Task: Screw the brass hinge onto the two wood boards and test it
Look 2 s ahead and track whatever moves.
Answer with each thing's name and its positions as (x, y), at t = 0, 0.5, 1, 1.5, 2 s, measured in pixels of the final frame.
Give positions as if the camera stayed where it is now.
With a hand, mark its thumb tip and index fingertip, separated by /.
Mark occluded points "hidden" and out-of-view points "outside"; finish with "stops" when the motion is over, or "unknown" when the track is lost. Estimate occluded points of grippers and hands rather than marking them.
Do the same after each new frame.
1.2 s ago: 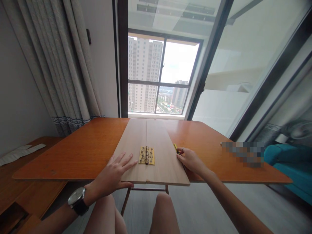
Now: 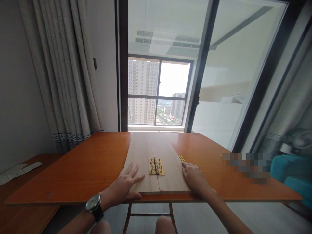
two wood boards joined by brass hinge: (154, 159) (174, 155) (183, 156) (189, 155) (193, 155)
small yellow screwdriver: (184, 161) (203, 159) (213, 160) (222, 160) hidden
left hand: (140, 200)/(145, 176) (171, 189)/(170, 169) (188, 189)/(182, 170) (199, 188)/(191, 170) (204, 188)/(196, 169)
right hand: (184, 167)/(182, 164) (204, 165)/(202, 163) (215, 165)/(213, 163) (220, 169)/(220, 164) unknown

